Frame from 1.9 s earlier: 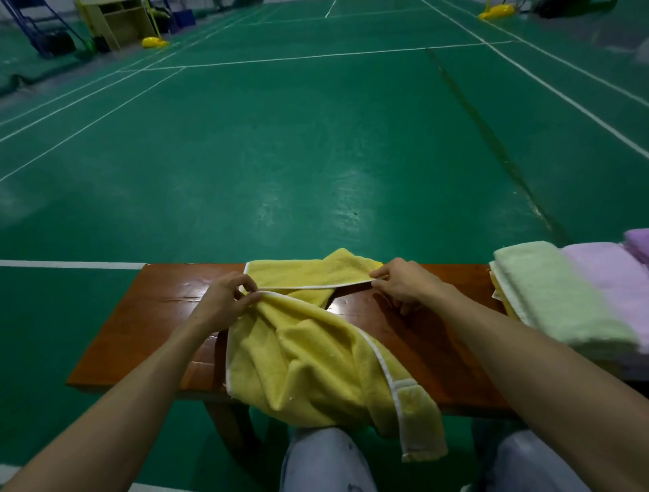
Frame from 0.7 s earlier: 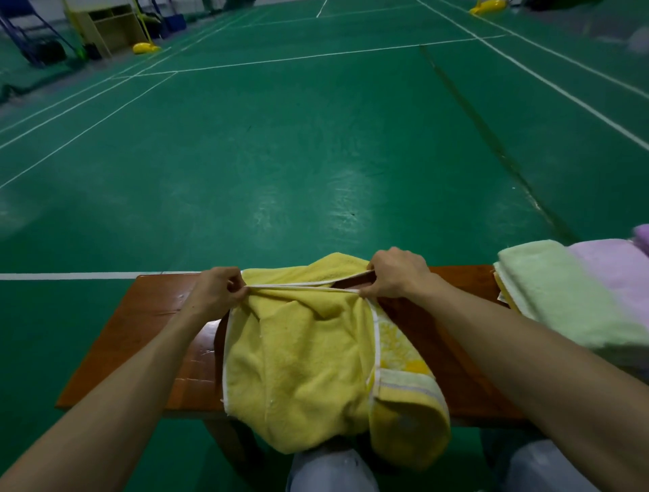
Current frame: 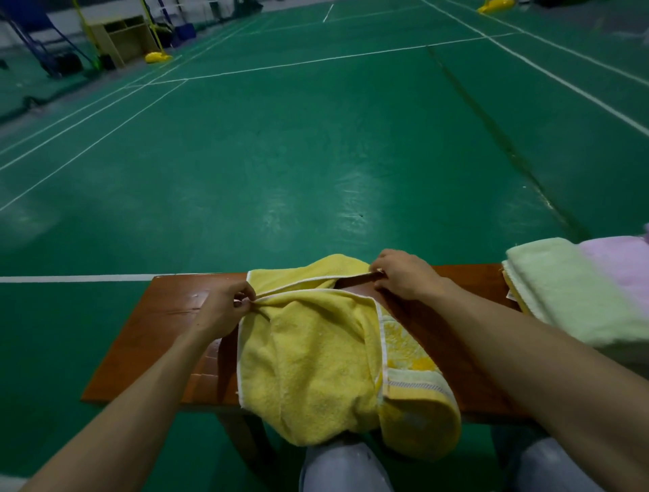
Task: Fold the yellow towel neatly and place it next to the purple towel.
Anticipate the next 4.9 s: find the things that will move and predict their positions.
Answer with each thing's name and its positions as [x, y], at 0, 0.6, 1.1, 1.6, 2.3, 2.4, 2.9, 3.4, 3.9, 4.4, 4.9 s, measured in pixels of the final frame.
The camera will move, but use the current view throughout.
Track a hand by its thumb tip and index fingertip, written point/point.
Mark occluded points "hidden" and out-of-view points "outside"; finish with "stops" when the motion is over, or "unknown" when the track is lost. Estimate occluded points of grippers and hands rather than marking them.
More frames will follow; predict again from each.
yellow patterned towel: [330, 353] [330, 351] [336, 353] [327, 353] [338, 351] [340, 352] [347, 353] [346, 355] [350, 356] stops
left hand: [246, 304]/[253, 303] [271, 305]/[266, 303] [277, 290]/[273, 292] [271, 303]/[268, 295] [232, 298]/[235, 295] [239, 303]/[243, 301] [257, 300]/[256, 299] [269, 305]/[267, 298] [267, 307]/[264, 304] [266, 307]/[263, 299] [250, 306]/[248, 300]
right hand: [373, 282]/[370, 271] [388, 267]/[389, 275] [413, 340]/[407, 342] [378, 432]/[385, 371] [402, 337]/[396, 301] [412, 343]/[407, 307] [443, 355]/[447, 322] [432, 337]/[426, 322] [460, 332]/[458, 333] [444, 350]/[460, 349] [457, 342]/[466, 336]

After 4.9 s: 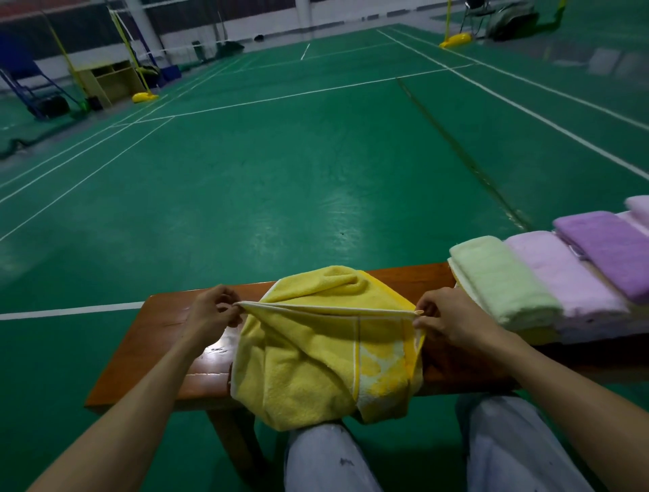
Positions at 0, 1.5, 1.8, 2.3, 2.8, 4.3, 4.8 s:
yellow patterned towel: [327, 347] [331, 354] [331, 341] [354, 274] [346, 252] [344, 282] [344, 308]
left hand: [237, 310]/[236, 304] [245, 306]/[245, 305] [264, 293]/[256, 286] [282, 225]/[279, 226] [269, 211]/[267, 210] [260, 307]/[264, 300] unknown
right hand: [411, 325]/[418, 319] [421, 281]/[415, 287] [415, 265]/[412, 261] [405, 195]/[404, 195] [398, 178]/[396, 177] [430, 269]/[440, 272] [453, 308]/[453, 309]

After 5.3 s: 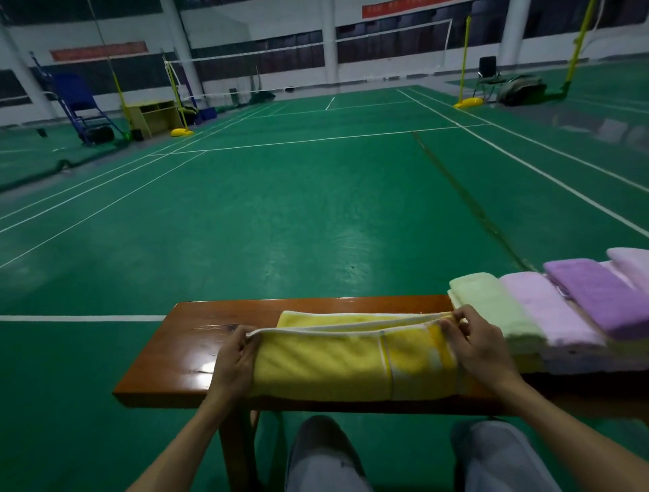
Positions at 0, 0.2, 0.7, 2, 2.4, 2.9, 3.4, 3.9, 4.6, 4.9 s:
yellow patterned towel: [353, 359] [355, 346] [356, 350] [374, 349] [370, 348] [318, 335] [304, 338] [305, 344] [359, 344] [360, 344]
left hand: [258, 334]/[265, 335] [275, 304]/[271, 315] [292, 310]/[284, 312] [440, 302]/[434, 303] [429, 307]/[423, 307] [337, 302]/[345, 287] [280, 309]/[293, 299] [316, 324]/[323, 315] [353, 369]/[349, 314] [351, 374]/[345, 313]
right hand: [435, 316]/[447, 325] [428, 295]/[441, 305] [423, 307]/[434, 313] [439, 340]/[442, 337] [448, 357]/[457, 354] [333, 330]/[342, 322] [253, 349]/[263, 338] [295, 339]/[317, 323] [363, 372]/[360, 312] [369, 372]/[366, 307]

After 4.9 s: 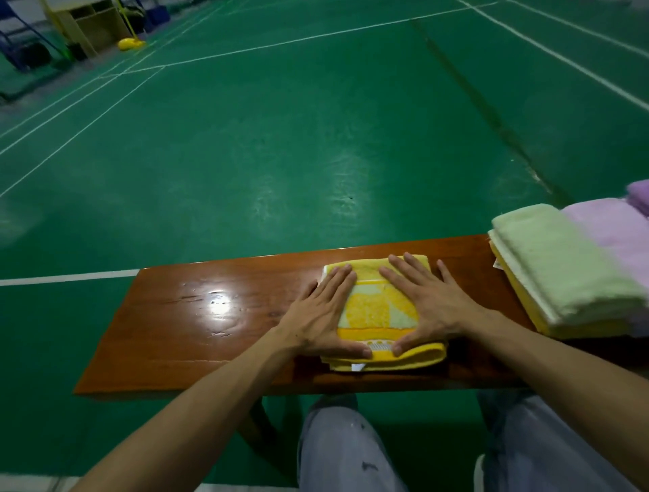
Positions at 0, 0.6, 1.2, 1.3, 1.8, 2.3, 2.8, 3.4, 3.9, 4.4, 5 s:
yellow patterned towel: [377, 312] [382, 311] [385, 309] [385, 321] [386, 347] [389, 318] [391, 325] [412, 343] [525, 275] outside [648, 238]
left hand: [369, 351]/[354, 271] [342, 244]/[338, 255] [333, 250]/[330, 253] [338, 265]/[332, 264] [333, 317]/[322, 292] [346, 324]/[352, 304] [369, 310]/[363, 310] [376, 357]/[377, 332] [448, 264]/[493, 237] [612, 203]/[636, 197] [629, 225]/[636, 194]
right hand: [393, 353]/[381, 262] [395, 246]/[415, 236] [412, 238]/[422, 238] [419, 250]/[428, 249] [418, 312]/[433, 281] [424, 295]/[424, 268] [396, 306]/[381, 287] [430, 345]/[410, 305] [542, 299]/[553, 235] outside [637, 238]/outside

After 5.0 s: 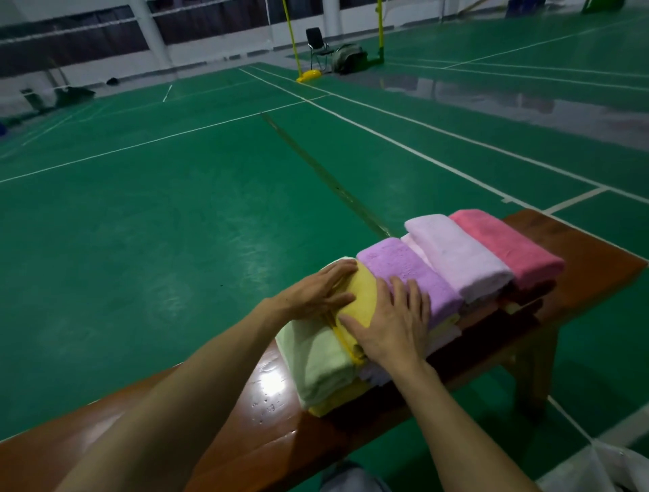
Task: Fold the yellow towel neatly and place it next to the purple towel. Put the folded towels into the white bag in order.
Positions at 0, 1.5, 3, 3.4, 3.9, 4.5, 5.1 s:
folded towel stack with light green top: [316, 363] [316, 363] [315, 350] [318, 370] [324, 402] [401, 412] outside
left hand: [352, 292]/[355, 264] [357, 300]/[356, 267] [303, 331]/[302, 301] [305, 359]/[305, 317] unknown
right hand: [342, 311]/[382, 273] [337, 332]/[364, 301] [290, 391]/[307, 372] [315, 403]/[325, 376] [333, 451]/[353, 401] [454, 478]/[458, 421] outside

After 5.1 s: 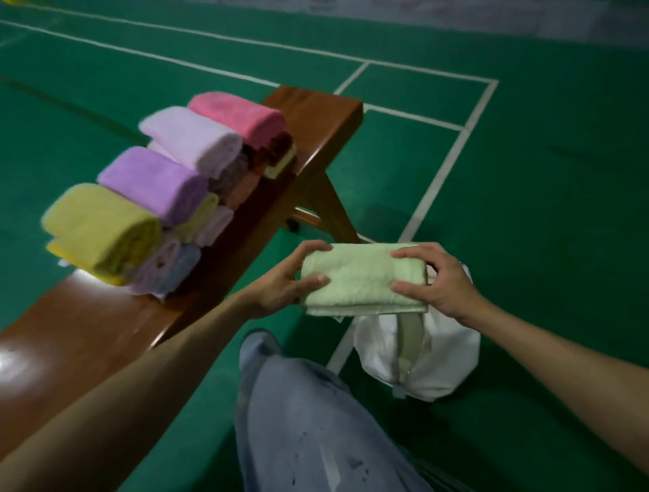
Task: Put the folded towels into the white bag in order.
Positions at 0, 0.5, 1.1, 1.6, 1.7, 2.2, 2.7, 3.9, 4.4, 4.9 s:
folded towel stack with light green top: [363, 279] [435, 281] [428, 313] [428, 312] [414, 312] [383, 321] [425, 346] [398, 346] stops
left hand: [328, 276]/[330, 250] [411, 275]/[413, 255] [408, 313]/[410, 293] [410, 311]/[415, 287] [396, 310]/[399, 287] [372, 320]/[378, 298] [412, 340]/[411, 326] [390, 335]/[389, 328] [386, 340]/[384, 330] [382, 349]/[393, 323]
right hand: [392, 289]/[389, 256] [457, 290]/[462, 267] [442, 315]/[445, 301] [436, 318]/[445, 299] [423, 318]/[429, 298] [390, 325]/[396, 307] [437, 357]/[435, 332] [413, 351]/[411, 330] [412, 341]/[411, 333] [409, 353]/[416, 330]

